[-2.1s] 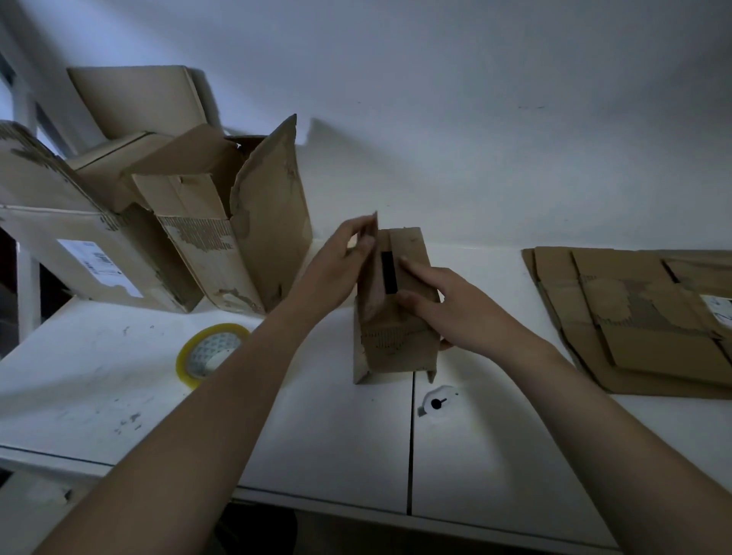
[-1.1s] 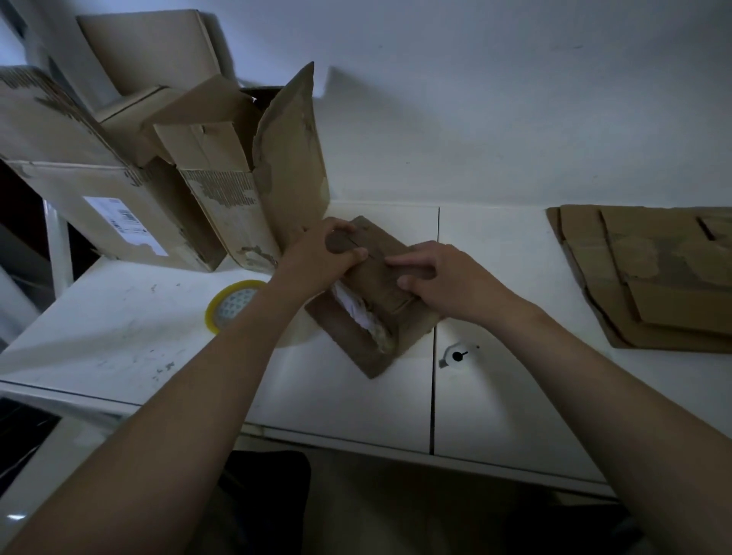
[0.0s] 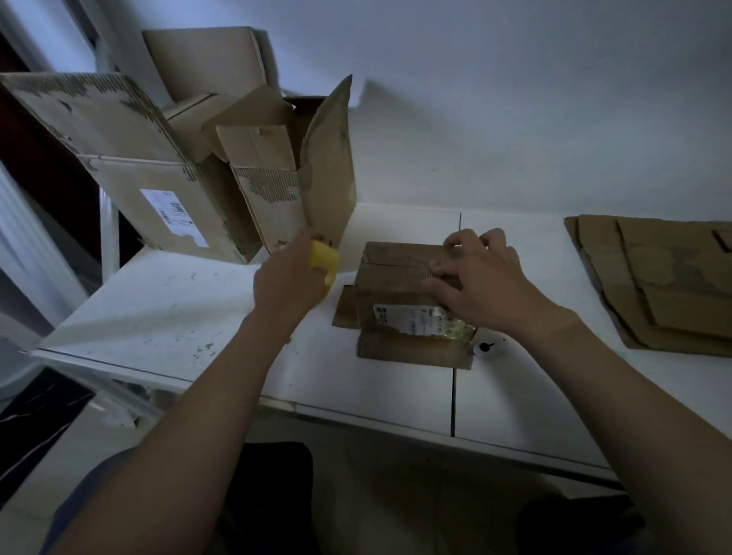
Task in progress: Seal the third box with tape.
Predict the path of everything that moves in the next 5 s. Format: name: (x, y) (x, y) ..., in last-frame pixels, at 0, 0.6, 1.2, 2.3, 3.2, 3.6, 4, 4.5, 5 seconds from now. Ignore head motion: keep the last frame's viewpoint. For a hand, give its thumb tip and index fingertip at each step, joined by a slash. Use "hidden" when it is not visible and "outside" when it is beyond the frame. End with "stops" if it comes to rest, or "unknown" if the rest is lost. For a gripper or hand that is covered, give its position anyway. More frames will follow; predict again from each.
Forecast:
yellow tape roll: (320, 261) (412, 217) (451, 212) (425, 229) (384, 239) (380, 240) (387, 242) (412, 239) (449, 242)
left hand: (322, 266)/(319, 237) (377, 203)/(381, 196) (395, 219)/(400, 232) (325, 245)/(330, 248) (348, 278)/(354, 287) (356, 277)/(363, 296) (362, 252)/(367, 234) (397, 295)/(376, 247) (411, 285)/(380, 243)
right hand: (426, 281)/(428, 273) (427, 272)/(427, 247) (462, 188)/(447, 182) (452, 234)/(427, 197) (436, 234)/(393, 205) (440, 236)/(390, 203) (447, 238)/(396, 202) (450, 243)/(436, 195) (466, 251)/(468, 197)

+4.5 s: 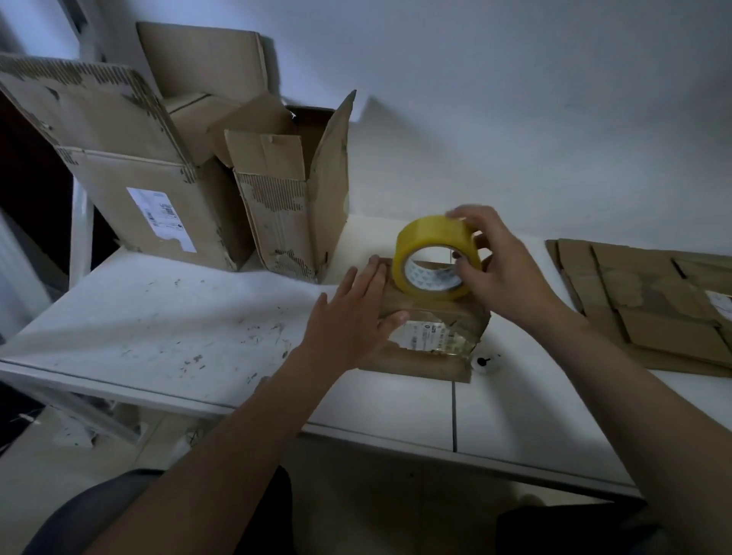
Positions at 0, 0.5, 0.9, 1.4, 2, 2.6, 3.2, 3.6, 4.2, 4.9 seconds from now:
small brown cardboard box: (421, 320) (424, 319) (419, 321) (417, 317) (414, 316) (416, 314) (409, 308) (401, 282) (414, 271) (403, 280)
yellow tape roll: (435, 259) (455, 264) (460, 264) (475, 267) (513, 277) (513, 302) (505, 307) (462, 324) (417, 344) (417, 344)
left hand: (405, 311)/(381, 262) (421, 302)/(385, 258) (429, 307)/(388, 260) (466, 320)/(411, 258) (443, 339)/(403, 256) (443, 336)/(403, 256) (493, 312)/(459, 264) (435, 294)/(439, 268) (400, 296)/(432, 283) (373, 306)/(391, 287)
right hand: (459, 262)/(451, 216) (473, 270)/(478, 219) (484, 268)/(476, 220) (499, 268)/(490, 219) (538, 277)/(520, 240) (541, 301)/(519, 267) (530, 310)/(511, 272) (471, 345)/(464, 277) (434, 272)/(417, 267) (399, 295)/(389, 270)

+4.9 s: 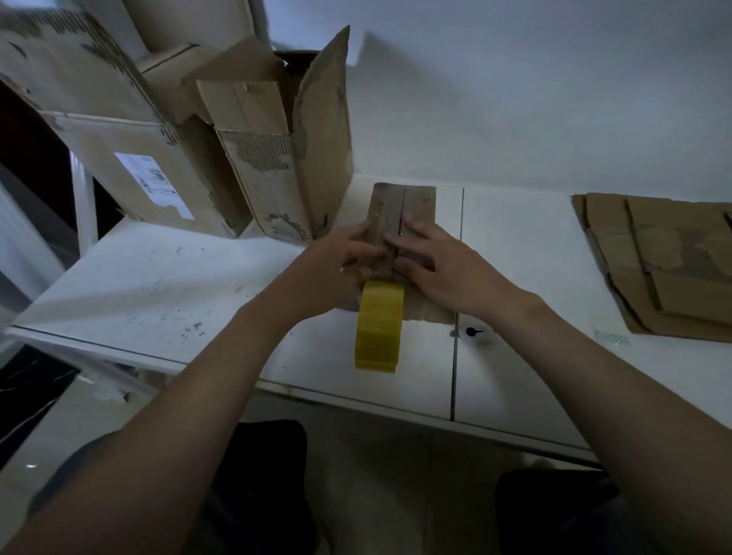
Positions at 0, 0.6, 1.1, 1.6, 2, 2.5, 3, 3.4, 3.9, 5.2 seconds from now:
yellow tape roll: (380, 326) (380, 358) (375, 351) (371, 354) (377, 345) (384, 347) (386, 348) (385, 350) (381, 352) (349, 268)
small white cutter: (472, 332) (472, 332) (472, 332) (472, 332) (472, 332) (472, 330) (412, 266) (389, 288) (423, 285) (482, 319)
left hand: (367, 271)/(387, 251) (402, 296)/(388, 294) (388, 308)/(387, 305) (384, 310)/(373, 310) (382, 303)/(379, 306) (395, 308)/(388, 306) (392, 306)/(388, 308) (388, 304)/(390, 308) (383, 306)/(384, 313) (389, 228)/(353, 221)
right hand: (394, 259)/(385, 232) (382, 260)/(385, 235) (376, 273)/(388, 230) (378, 282)/(386, 230) (393, 277)/(397, 210) (480, 335)/(480, 326) (420, 269)/(412, 255) (381, 280)/(369, 277) (426, 284)/(412, 290) (455, 235)/(442, 214)

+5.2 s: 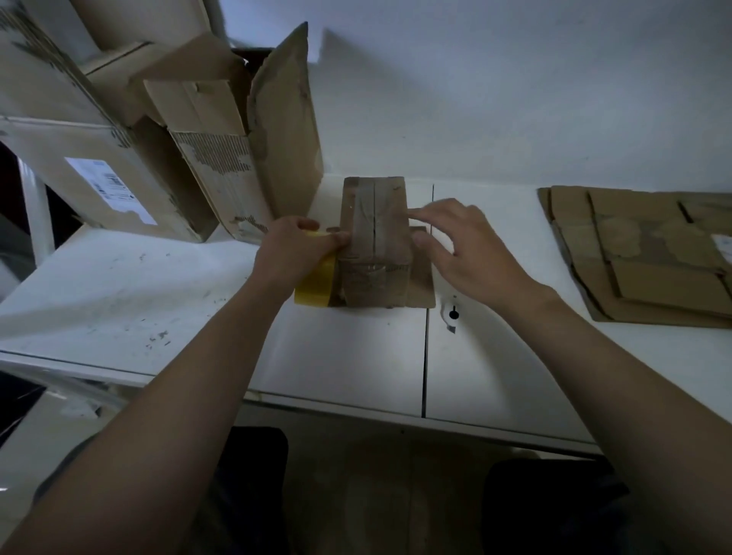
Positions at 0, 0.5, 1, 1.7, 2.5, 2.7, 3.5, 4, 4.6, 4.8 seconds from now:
yellow tape roll: (317, 269) (321, 270) (320, 272) (322, 294) (394, 298) (410, 289) (444, 252) (444, 253) (423, 270) (418, 275)
left hand: (353, 228)/(319, 221) (355, 228)/(322, 224) (353, 226)/(322, 225) (302, 237)/(308, 243) (342, 259)/(343, 266) (336, 245)/(341, 253) (323, 244)/(327, 247) (338, 235)/(337, 226) (367, 237)/(322, 257) (389, 240)/(320, 248)
right hand: (419, 232)/(406, 212) (368, 289)/(364, 231) (361, 288)/(366, 227) (341, 266)/(352, 226) (391, 326)/(378, 273) (402, 308)/(394, 247) (440, 272)/(423, 239) (433, 270)/(421, 239) (409, 286)/(396, 249) (410, 286)/(395, 251)

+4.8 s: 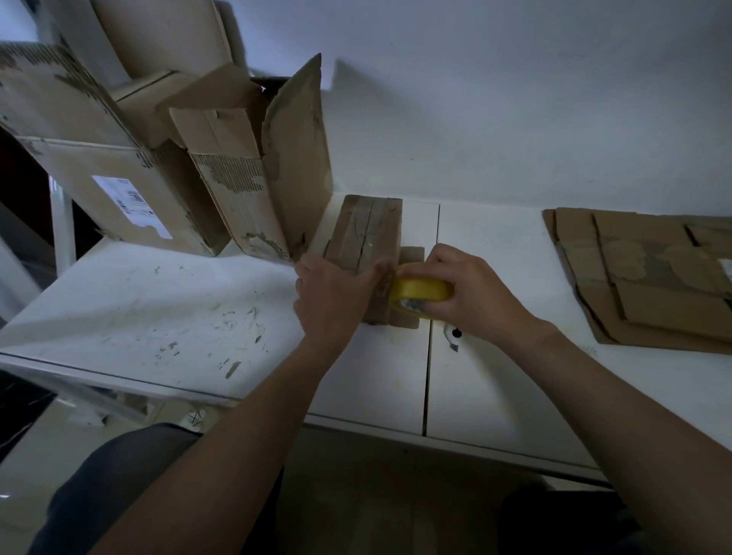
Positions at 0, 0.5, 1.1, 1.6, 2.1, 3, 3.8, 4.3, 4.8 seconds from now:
small brown cardboard box: (367, 254) (367, 255) (368, 252) (369, 254) (359, 253) (359, 251) (369, 236) (411, 240) (416, 227)
yellow tape roll: (421, 293) (424, 288) (419, 287) (412, 297) (414, 296) (409, 296) (403, 278) (420, 328) (383, 302)
left hand: (393, 259)/(327, 265) (320, 242)/(317, 251) (393, 254)/(359, 223) (380, 290)/(363, 223) (339, 279)/(338, 226) (354, 283)/(334, 272) (389, 263)/(317, 228) (409, 277)/(382, 195) (415, 278)/(373, 224)
right hand: (413, 304)/(398, 269) (415, 302)/(402, 267) (416, 301)/(402, 273) (393, 252)/(408, 282) (379, 283)/(382, 254) (374, 280)/(380, 255) (392, 291)/(387, 263) (398, 278)/(401, 168) (404, 247)/(416, 173)

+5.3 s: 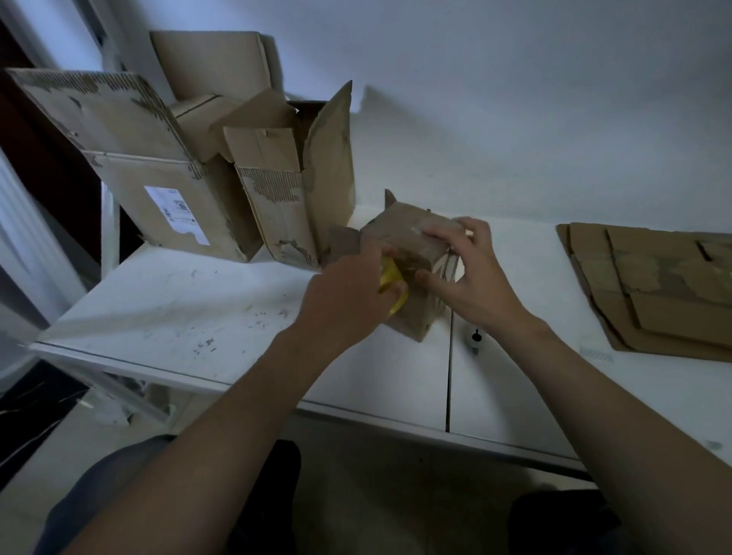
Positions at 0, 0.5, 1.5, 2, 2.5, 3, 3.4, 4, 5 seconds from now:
small brown cardboard box: (409, 261) (396, 255) (401, 254) (401, 254) (401, 254) (401, 254) (401, 254) (401, 254) (394, 239)
yellow tape roll: (389, 286) (380, 280) (368, 305) (369, 306) (367, 311) (364, 309) (359, 319) (347, 329) (347, 287)
small white cutter: (476, 338) (476, 338) (476, 338) (477, 340) (425, 262) (423, 277) (436, 311) (454, 339) (454, 339)
left hand: (403, 276)/(388, 246) (393, 270)/(373, 247) (392, 265)/(391, 260) (395, 268)/(392, 261) (390, 260)/(389, 258) (388, 266)/(386, 258) (384, 282)/(387, 278) (376, 278)/(371, 273) (356, 261)/(340, 238)
right hand: (416, 273)/(422, 231) (398, 251)/(416, 230) (442, 268)/(456, 234) (479, 350)/(469, 331) (420, 270)/(426, 258) (420, 275)/(435, 282) (437, 314)/(449, 313) (464, 255)/(463, 237) (396, 238)/(442, 193)

